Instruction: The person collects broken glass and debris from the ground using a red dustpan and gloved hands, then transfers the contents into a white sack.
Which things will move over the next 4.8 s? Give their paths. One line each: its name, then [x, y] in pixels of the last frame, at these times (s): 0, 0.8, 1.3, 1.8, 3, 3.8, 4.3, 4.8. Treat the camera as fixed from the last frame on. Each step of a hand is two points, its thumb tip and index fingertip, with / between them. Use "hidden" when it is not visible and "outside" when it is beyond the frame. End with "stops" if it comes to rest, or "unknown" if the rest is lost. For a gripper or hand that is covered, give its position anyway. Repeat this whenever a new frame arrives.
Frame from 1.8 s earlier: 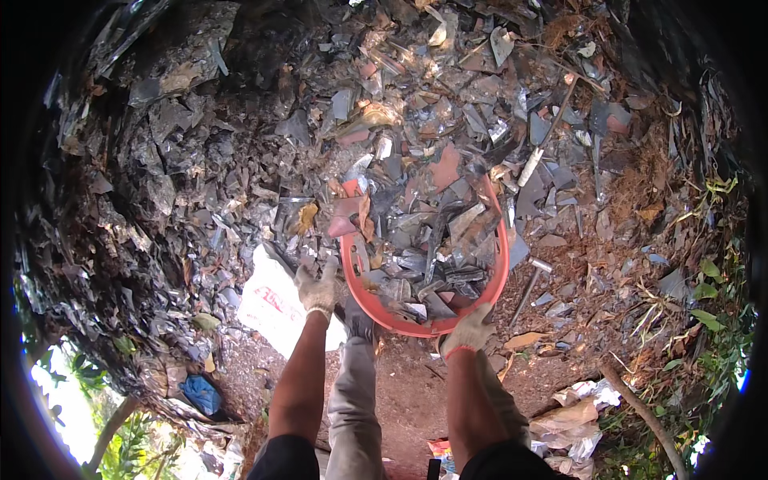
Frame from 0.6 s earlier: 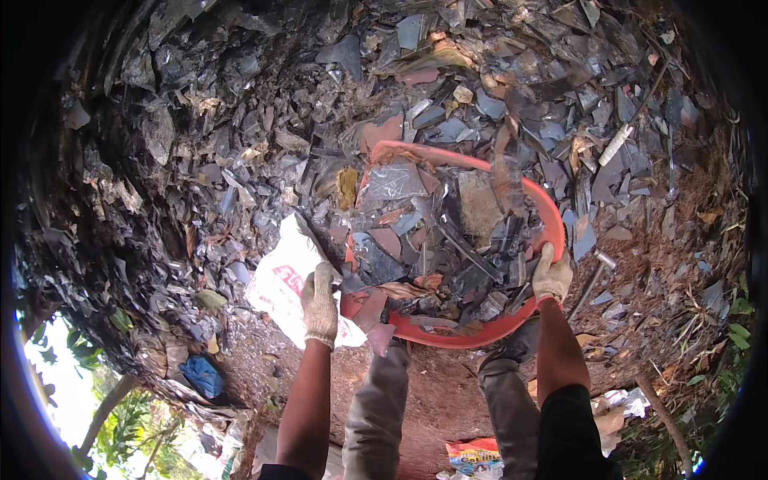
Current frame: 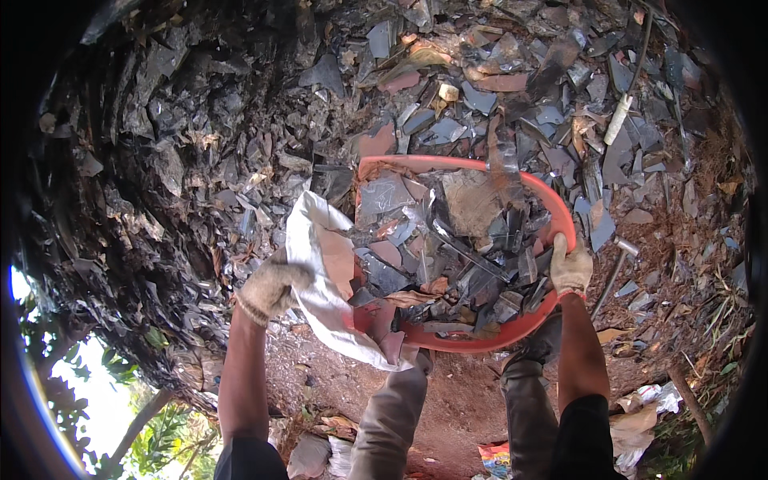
red plastic dustpan: [462, 254] [462, 254] [468, 250] [357, 347] [500, 299] [522, 224] [538, 215] [512, 209]
white sack with red print: [330, 282] [360, 227] [365, 246] [290, 331] [313, 324] stops
left hand: [303, 281]/[307, 274] [391, 323]/[355, 303] [441, 278]/[405, 271] [292, 386]/[294, 379] [445, 373]/[434, 353] [473, 283]/[472, 280] [465, 304]/[423, 272] [490, 307]/[445, 268]
right hand: [559, 236]/[564, 239] [553, 233]/[564, 238] [530, 257]/[535, 258] [356, 449]/[367, 452] [506, 411]/[504, 411] [511, 26]/outside [526, 15]/[511, 4] outside

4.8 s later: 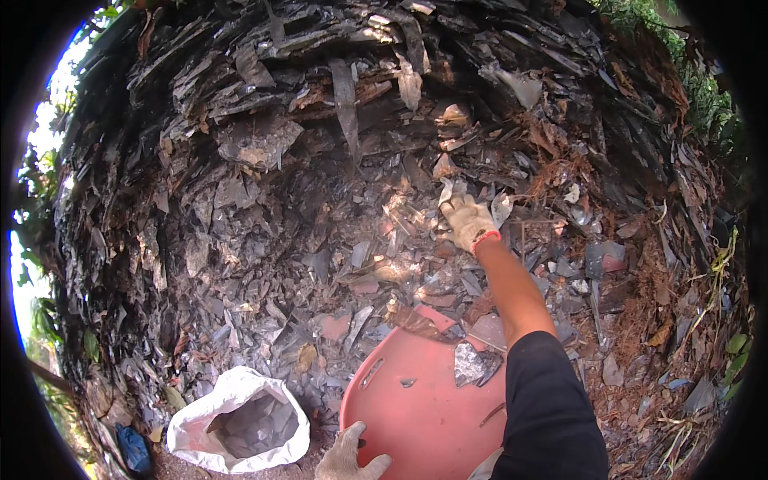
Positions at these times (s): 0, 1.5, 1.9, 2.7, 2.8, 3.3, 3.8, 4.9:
red plastic dustpan: [426, 402] [438, 417] [441, 414] [430, 417] [434, 417] [432, 403] [435, 410] [435, 410]
small metal hammer: hidden [539, 449] [546, 389] [459, 369] [471, 347] [482, 332] [491, 318] [466, 368]
left hand: [384, 460]/[355, 422] [432, 437]/[422, 397] [408, 456]/[396, 420] [380, 456]/[362, 423] [381, 458]/[364, 425] [378, 452]/[355, 421] [426, 244]/[423, 234] [416, 394]/[427, 398]
right hand: [446, 233]/[448, 207] [519, 475]/[531, 479] [539, 422]/[546, 423] [478, 386]/[492, 381] [483, 373]/[499, 371] [454, 246]/[459, 246] [504, 347]/[511, 343] [473, 408]/[483, 402]

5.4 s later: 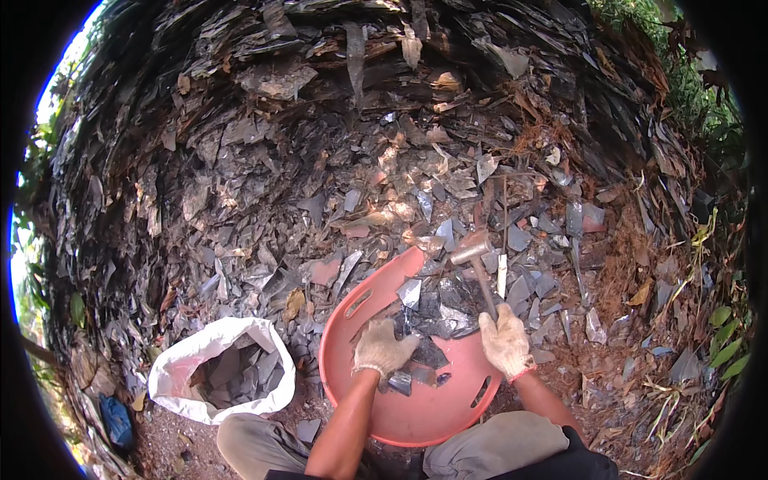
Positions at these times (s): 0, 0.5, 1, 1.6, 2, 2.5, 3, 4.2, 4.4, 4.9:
small metal hammer: [481, 276] [493, 296] [488, 300] [489, 303] [492, 298] [492, 295] [492, 294] [485, 303] [485, 305] [492, 309]
left hand: [411, 330]/[394, 322] [409, 174]/[384, 153] [386, 171]/[385, 154] [383, 162]/[386, 141] [379, 166]/[385, 135] [383, 158]/[389, 140] [427, 268]/[427, 263] [460, 171]/[441, 147] [456, 172]/[446, 157] [410, 160]/[405, 143]
right hand: [484, 318]/[495, 317] [492, 327]/[497, 326] [487, 333]/[496, 335] [489, 336]/[496, 332] [488, 332]/[499, 336] [490, 331]/[496, 323] [493, 330]/[499, 324] [483, 334]/[497, 330] [481, 339]/[496, 330] [494, 270]/[506, 270]

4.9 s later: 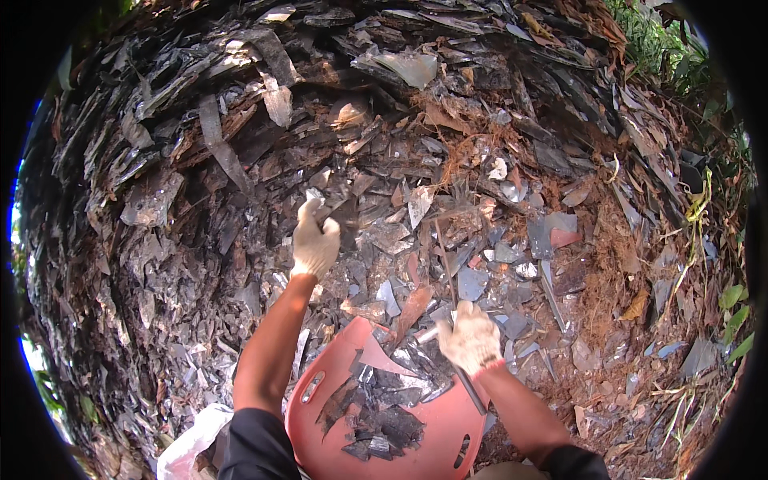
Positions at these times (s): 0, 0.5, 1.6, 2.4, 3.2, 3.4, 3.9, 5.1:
small metal hammer: [456, 366] [450, 349] [425, 413] hidden [526, 378] [526, 378] [526, 378] [409, 396]
thin metal rod with white handle: [449, 278] [449, 278] [449, 278] [510, 264] [561, 339] [561, 340] [551, 357] [536, 348]
left hand: [328, 221]/[318, 203] [374, 427]/[373, 413] [367, 437]/[359, 428] [418, 291]/[397, 267] [441, 238]/[436, 231] [422, 257]/[420, 254] [435, 380]/[431, 376] [356, 416]/[356, 408]
right hand: [451, 322]/[466, 316] [447, 389]/[458, 384] [464, 434]/[468, 426] [507, 300]/[509, 301] [544, 373]/[548, 369] [545, 378]/[552, 373] [513, 418]/[527, 399] [422, 427]/[418, 445]

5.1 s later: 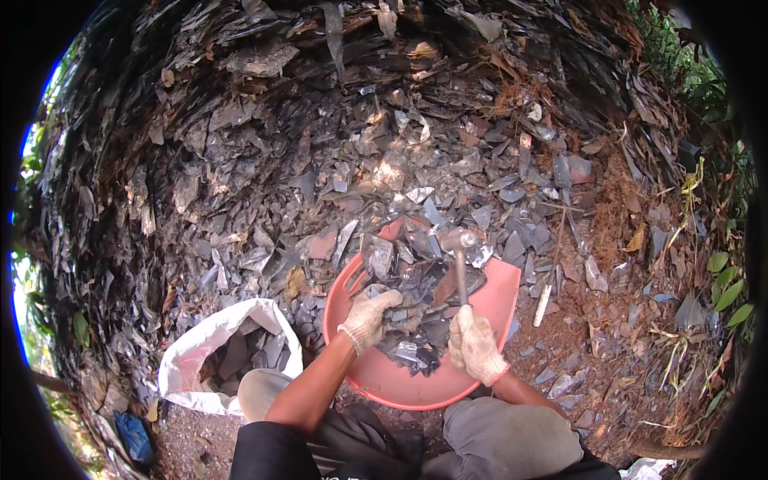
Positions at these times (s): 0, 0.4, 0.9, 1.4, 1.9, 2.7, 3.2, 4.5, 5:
small metal hammer: [461, 270] [470, 264] [455, 284] [436, 288] [478, 273] [486, 314] [516, 225] [515, 259] [523, 259]
large rust-stained glass panel: hidden hidden hidden hidden hidden hidden hidden [429, 161] [424, 187]
left hand: [402, 299]/[400, 293] [379, 260]/[366, 228] [415, 372]/[410, 323] [401, 352]/[397, 328] [400, 317]/[398, 317] [402, 345]/[397, 308] [445, 289]/[437, 273] [449, 183]/[450, 171] [436, 243]/[439, 233]
right hand: [465, 310]/[458, 331] [459, 326]/[463, 325] [468, 331]/[474, 333] [468, 315]/[480, 321] [482, 327]/[483, 338] [499, 342]/[512, 355] [520, 258]/[526, 268] [508, 286]/[509, 299] [512, 287]/[511, 297]

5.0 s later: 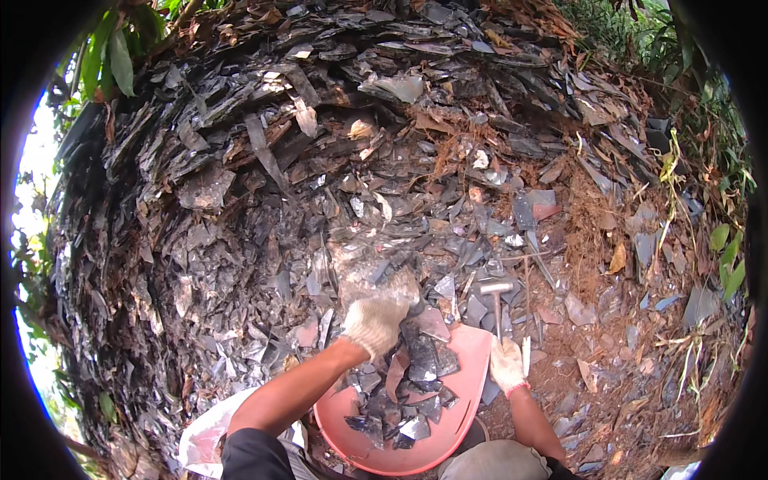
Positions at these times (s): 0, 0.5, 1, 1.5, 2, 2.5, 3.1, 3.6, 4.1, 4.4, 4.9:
small metal hammer: [498, 312] [533, 320] [487, 317] [462, 348] [467, 359] [475, 349] [482, 355] [430, 374] [434, 419] [433, 419] [452, 408]
large rust-stained glass panel: [374, 274] [346, 310] [385, 389] [387, 389] [395, 388] [394, 389] [363, 390] [362, 391] [356, 392] [353, 393] [350, 396]
left hand: [396, 324]/[398, 313] [294, 317]/[306, 278] [316, 391]/[322, 394] [313, 381]/[316, 392] [312, 382]/[325, 395] [315, 382]/[324, 395] [315, 384]/[321, 389] [315, 386]/[324, 392] [320, 388]/[315, 390] [321, 388]/[317, 389] [326, 394]/[325, 389]
right hand: [493, 341]/[495, 350] [518, 346]/[515, 358] [510, 350]/[500, 371] [461, 379]/[465, 392] [469, 400]/[465, 404] [487, 387]/[495, 390] [493, 395]/[498, 389] [464, 401]/[459, 383] [482, 433]/[459, 420] [479, 431]/[466, 417] [488, 423]/[483, 407]

